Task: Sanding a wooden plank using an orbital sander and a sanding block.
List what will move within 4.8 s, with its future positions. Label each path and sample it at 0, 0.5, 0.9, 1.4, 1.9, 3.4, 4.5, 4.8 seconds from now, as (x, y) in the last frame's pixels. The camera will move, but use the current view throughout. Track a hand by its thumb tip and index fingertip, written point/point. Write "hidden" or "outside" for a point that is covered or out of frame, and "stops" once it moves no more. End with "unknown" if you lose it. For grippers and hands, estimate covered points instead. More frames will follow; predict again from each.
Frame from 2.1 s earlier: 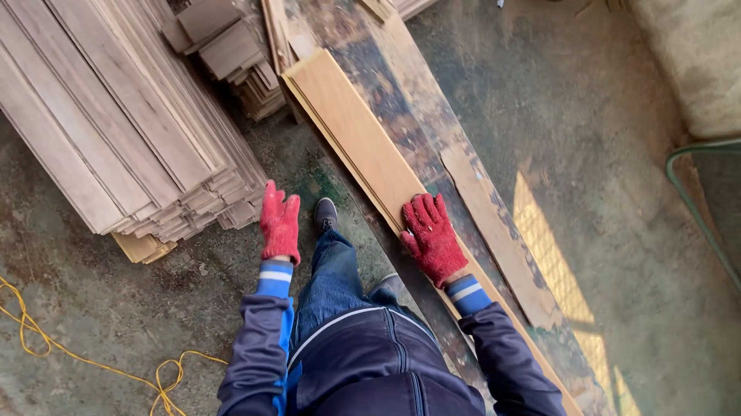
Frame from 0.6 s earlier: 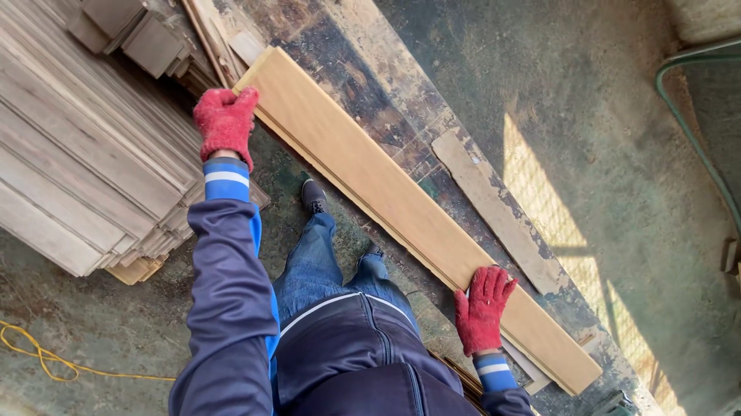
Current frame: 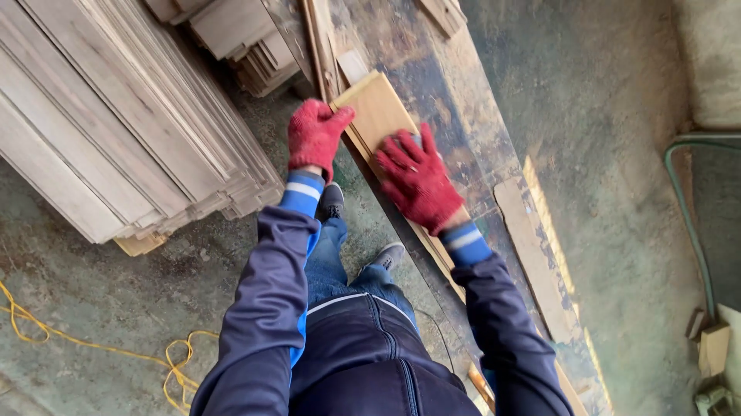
long light wooden plank: (455, 248) (470, 262) (470, 262) (470, 262) (470, 237) (454, 234) (423, 225) (428, 218)
folded gray sandpaper piece: (416, 141) (465, 179) (441, 204) (402, 193) (372, 144) (438, 234) (477, 290) (464, 263)
left hand: (348, 111)/(332, 118) (436, 175)/(430, 151) (425, 185)/(426, 170) (348, 145)/(346, 148) (351, 118)/(341, 139) (346, 102)/(338, 120) (473, 168)/(469, 129) (500, 209)/(507, 164)
right hand: (381, 190)/(381, 160) (449, 209)/(450, 187) (445, 229)/(472, 204) (395, 191)/(404, 179) (360, 145)/(367, 145) (429, 220)/(430, 225) (472, 288)/(478, 280) (466, 265)/(472, 258)

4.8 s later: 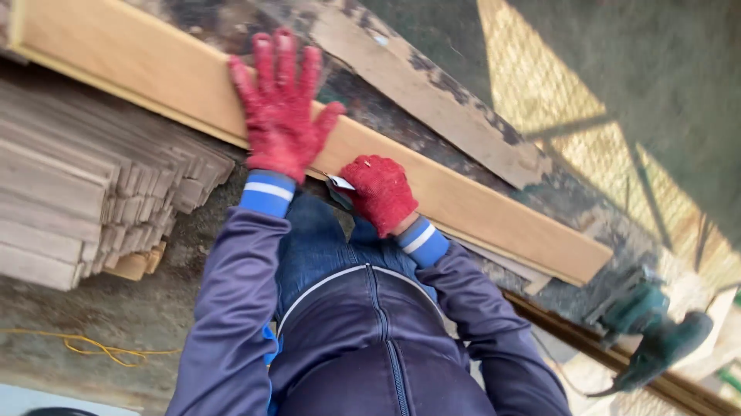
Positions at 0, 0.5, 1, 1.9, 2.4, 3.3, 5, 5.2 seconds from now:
long light wooden plank: (336, 144) (352, 156) (366, 158) (450, 202) (481, 212) (443, 174) (366, 138) (426, 161)
folded gray sandpaper piece: (340, 188) (405, 214) (486, 235) (560, 269) (573, 272) (578, 276) (664, 325) (662, 313)
left hand: (343, 101)/(312, 40) (345, 100)/(315, 41) (350, 108)/(326, 49) (482, 186)/(489, 139) (486, 189)/(491, 143) (443, 199)/(449, 138) (260, 112)/(232, 83) (383, 152)/(379, 145)
right hand: (345, 190)/(347, 177) (405, 214)/(407, 203) (483, 236)/(488, 230) (558, 272)/(560, 264) (572, 275)/(575, 269) (571, 279)/(578, 284) (664, 313)/(658, 331) (667, 298)/(666, 304)

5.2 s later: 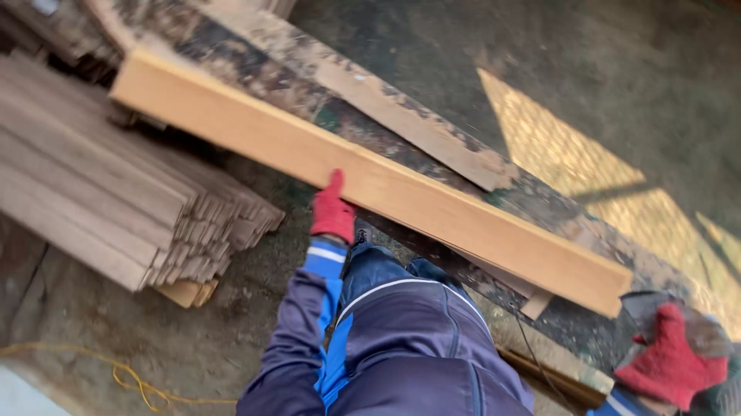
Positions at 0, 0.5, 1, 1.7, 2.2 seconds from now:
long light wooden plank: (368, 180) (352, 200) (318, 211) (316, 190) (315, 185)
folded gray sandpaper piece: (671, 321) (528, 250) (361, 239) (243, 192) (170, 167)
left hand: (333, 174)/(337, 175) (341, 204)/(345, 219) (173, 191)/(163, 187) (187, 149)/(173, 140) (189, 143)/(178, 141)
right hand: (667, 300)/(674, 310) (521, 241)/(535, 239) (342, 242)/(358, 229) (239, 199)/(241, 193) (175, 164)/(169, 151)

